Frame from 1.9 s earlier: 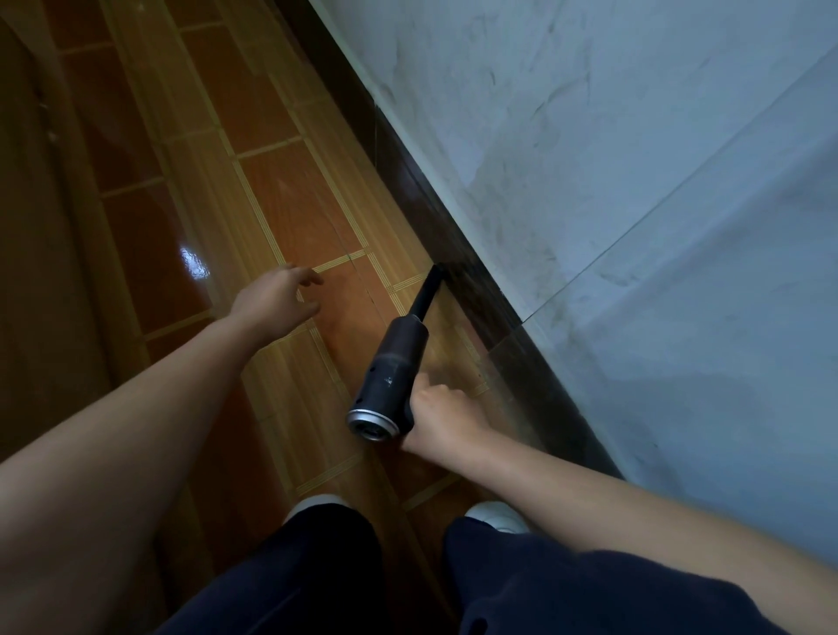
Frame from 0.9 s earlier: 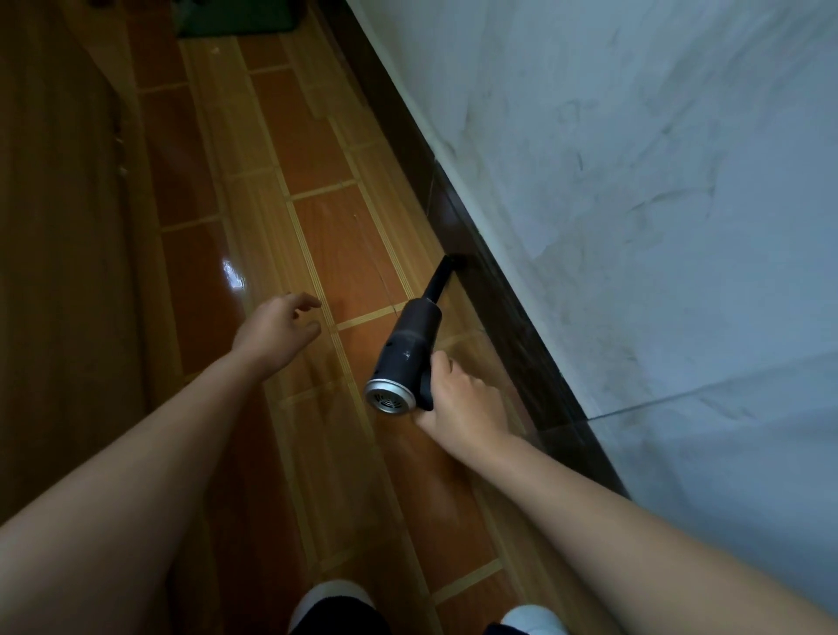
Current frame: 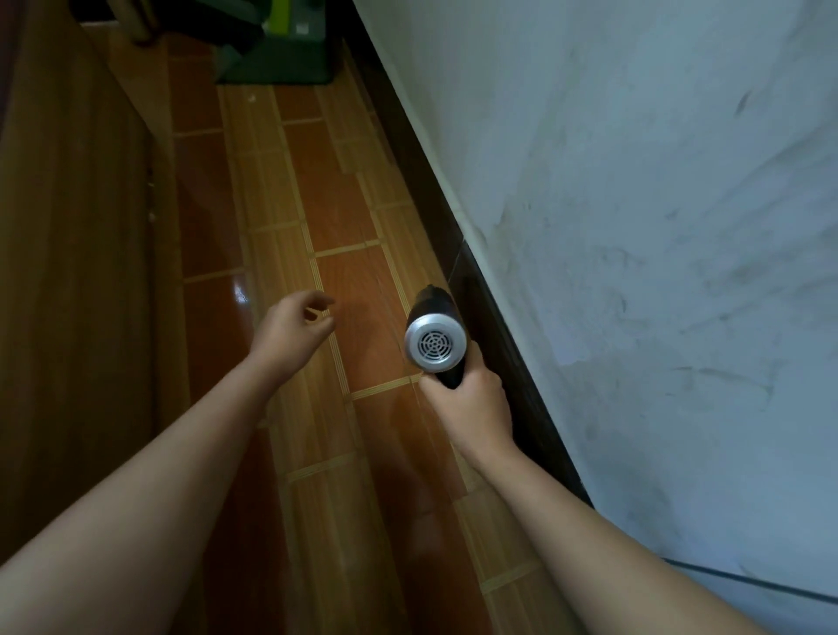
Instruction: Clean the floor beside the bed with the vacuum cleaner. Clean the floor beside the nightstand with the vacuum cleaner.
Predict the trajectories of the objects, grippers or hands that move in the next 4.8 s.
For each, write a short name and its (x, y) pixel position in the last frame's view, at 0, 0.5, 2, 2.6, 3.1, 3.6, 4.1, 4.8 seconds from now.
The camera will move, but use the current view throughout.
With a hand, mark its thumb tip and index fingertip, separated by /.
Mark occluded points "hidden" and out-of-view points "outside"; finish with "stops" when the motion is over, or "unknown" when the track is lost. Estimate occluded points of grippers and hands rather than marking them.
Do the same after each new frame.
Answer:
black handheld vacuum cleaner: (435, 329) (514, 23) hidden hidden hidden hidden hidden hidden
left hand: (332, 313)/(333, 296) (195, 81)/(209, 77) unknown
right hand: (418, 373)/(432, 354) (466, 84)/(474, 103) unknown

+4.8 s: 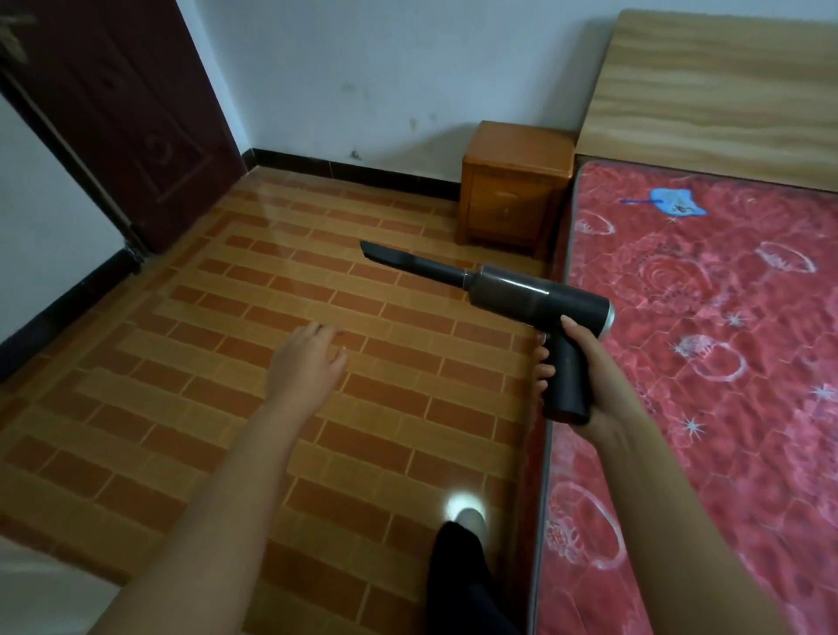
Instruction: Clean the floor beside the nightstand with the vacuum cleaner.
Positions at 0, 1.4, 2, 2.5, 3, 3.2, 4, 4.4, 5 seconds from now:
black handheld vacuum cleaner: (537, 301) (419, 67) (420, 40) (415, 42) (418, 53) (422, 65) (417, 171) (417, 185) (416, 188)
left hand: (343, 341)/(341, 324) (338, 95)/(340, 89) (357, 66)/(358, 60) (357, 53)/(360, 50) (368, 56)/(371, 56) (373, 66)/(376, 67) (388, 170)/(390, 168) (391, 192)/(392, 189) (392, 205)/(395, 200)
right hand: (555, 319)/(539, 340) (423, 73)/(419, 84) (421, 43)/(418, 54) (413, 46)/(410, 55) (415, 55)/(412, 63) (419, 65)/(418, 75) (415, 172)/(415, 179) (415, 187)/(415, 192) (413, 190)/(414, 193)

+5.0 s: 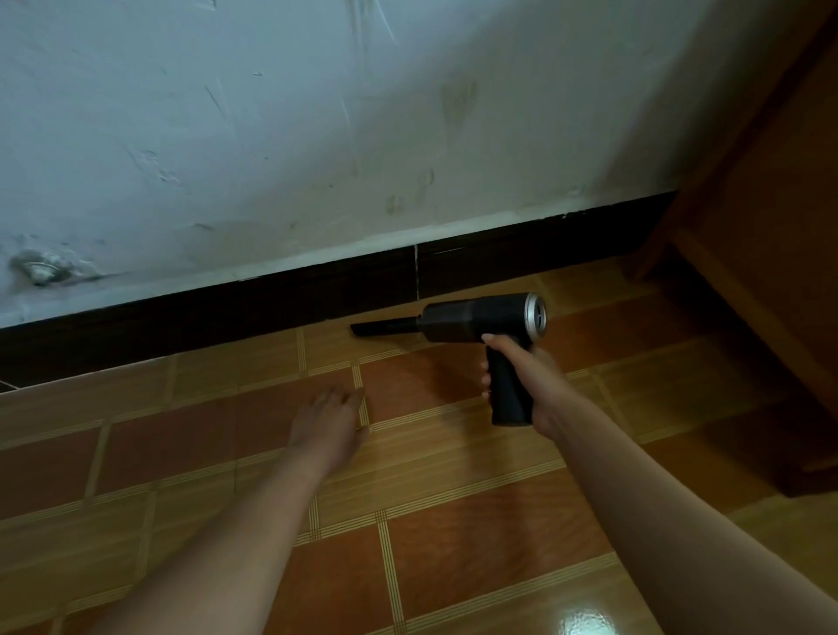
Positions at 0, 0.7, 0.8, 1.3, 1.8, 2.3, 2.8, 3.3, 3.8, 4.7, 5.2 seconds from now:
black handheld vacuum cleaner: (481, 319) (515, 316) (526, 314) (504, 314) (453, 316) (494, 316) (554, 316) (602, 320) (648, 322) (698, 319) (682, 311)
left hand: (373, 419)/(363, 376) (393, 425)/(361, 381) (394, 424)/(362, 381) (389, 427)/(359, 386) (382, 424)/(354, 385) (375, 411)/(357, 376) (397, 404)/(401, 401) (443, 415)/(436, 375) stops
right hand: (479, 338)/(479, 346) (513, 330)/(514, 337) (522, 329)/(523, 336) (501, 330)/(503, 336) (450, 331)/(453, 338) (490, 330)/(490, 337) (549, 329)/(548, 337) (595, 333)/(592, 342) (641, 329)/(627, 341) (685, 322)/(670, 330) (669, 319)/(655, 326)

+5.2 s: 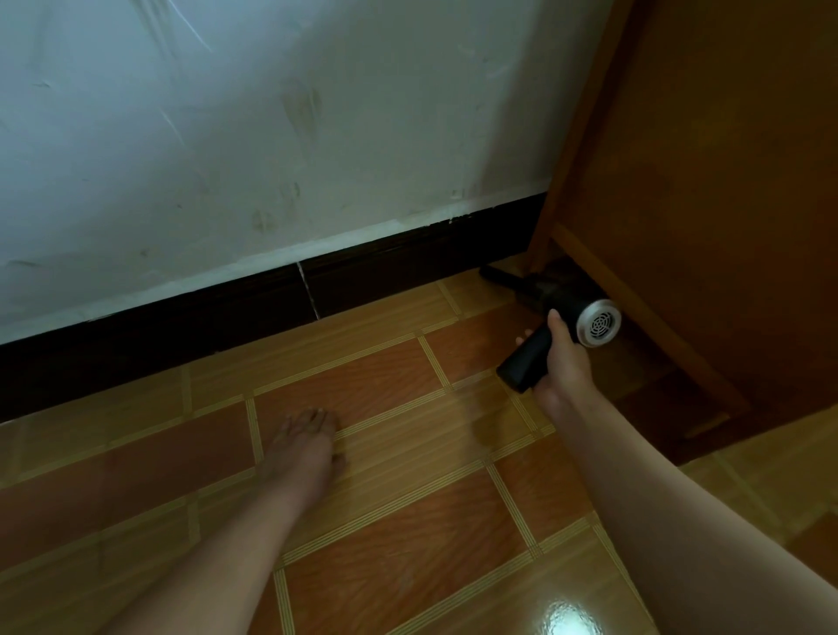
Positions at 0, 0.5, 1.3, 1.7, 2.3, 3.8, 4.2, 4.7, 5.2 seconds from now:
black handheld vacuum cleaner: (557, 302) (533, 311) (469, 322) (448, 331) (380, 337) (3, 420) (2, 424) (60, 422) (151, 411)
left hand: (348, 443)/(334, 398) (339, 443)/(327, 395) (299, 448)/(288, 399) (269, 446)/(268, 434) (234, 463)/(234, 419) outside outside outside outside
right hand: (545, 312)/(538, 319) (524, 322)/(515, 331) (465, 337)/(458, 347) (446, 346)/(440, 358) (384, 352)/(378, 363) outside/(40, 440) outside/(26, 444) (51, 439)/(76, 442) (144, 427)/(162, 435)

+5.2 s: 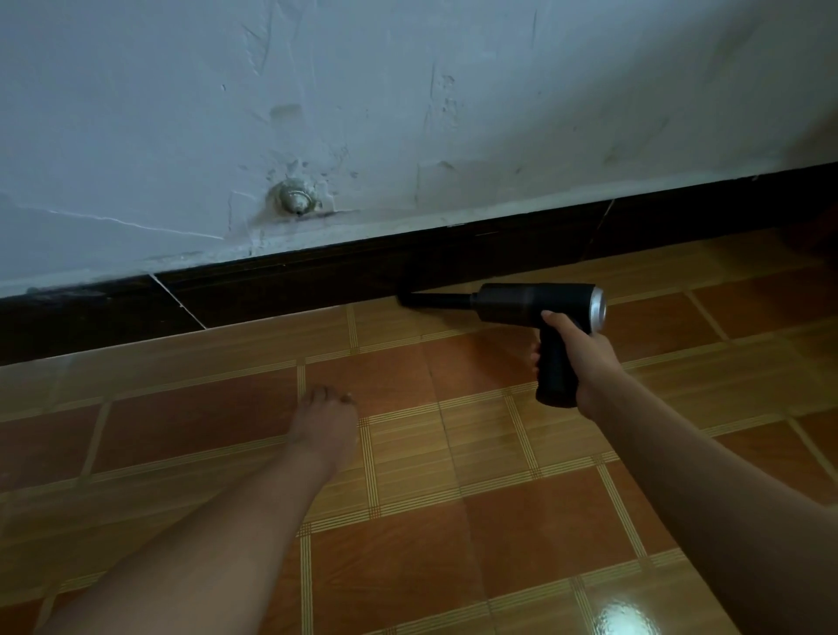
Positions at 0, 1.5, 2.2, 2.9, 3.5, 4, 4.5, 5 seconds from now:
black handheld vacuum cleaner: (538, 305) (507, 319) (592, 326) (597, 328) (540, 331) (457, 318) (404, 310) (320, 324)
left hand: (347, 422)/(342, 395) (343, 423)/(341, 395) (350, 419)/(347, 381) (350, 416)/(349, 382) (325, 432)/(329, 386) (269, 437)/(283, 393) (208, 429)/(227, 386) (205, 450)/(225, 401)
right hand: (538, 317)/(537, 328) (506, 329)/(504, 342) (591, 336)/(585, 349) (596, 338)/(589, 352) (541, 343)/(535, 355) (458, 331)/(460, 339) (401, 321)/(411, 331) (319, 334)/(329, 344)

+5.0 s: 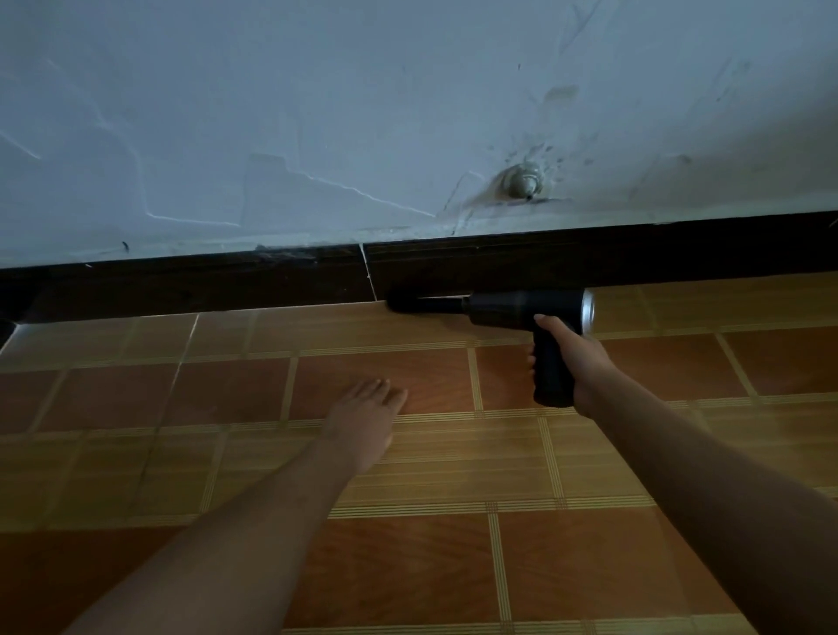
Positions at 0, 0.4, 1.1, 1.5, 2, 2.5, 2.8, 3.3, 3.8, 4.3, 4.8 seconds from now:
black handheld vacuum cleaner: (529, 310) (496, 309) (546, 312) (568, 314) (506, 316) (432, 297) (371, 291) (289, 300) (207, 315) (214, 315) (274, 308)
left hand: (392, 414)/(407, 371) (397, 416)/(409, 369) (396, 417)/(406, 370) (396, 418)/(406, 370) (391, 414)/(402, 366) (335, 396)/(352, 359) (291, 388)/(306, 352) (169, 451)/(175, 404) (159, 448)/(148, 405) stops
right hand: (530, 320)/(532, 331) (496, 318)/(501, 329) (550, 321)/(550, 335) (570, 323)/(567, 337) (509, 326)/(507, 338) (434, 309)/(440, 320) (374, 304)/(383, 310) (293, 314)/(302, 321) (203, 322)/(212, 336) (213, 321)/(218, 337) (273, 315)/(279, 331)

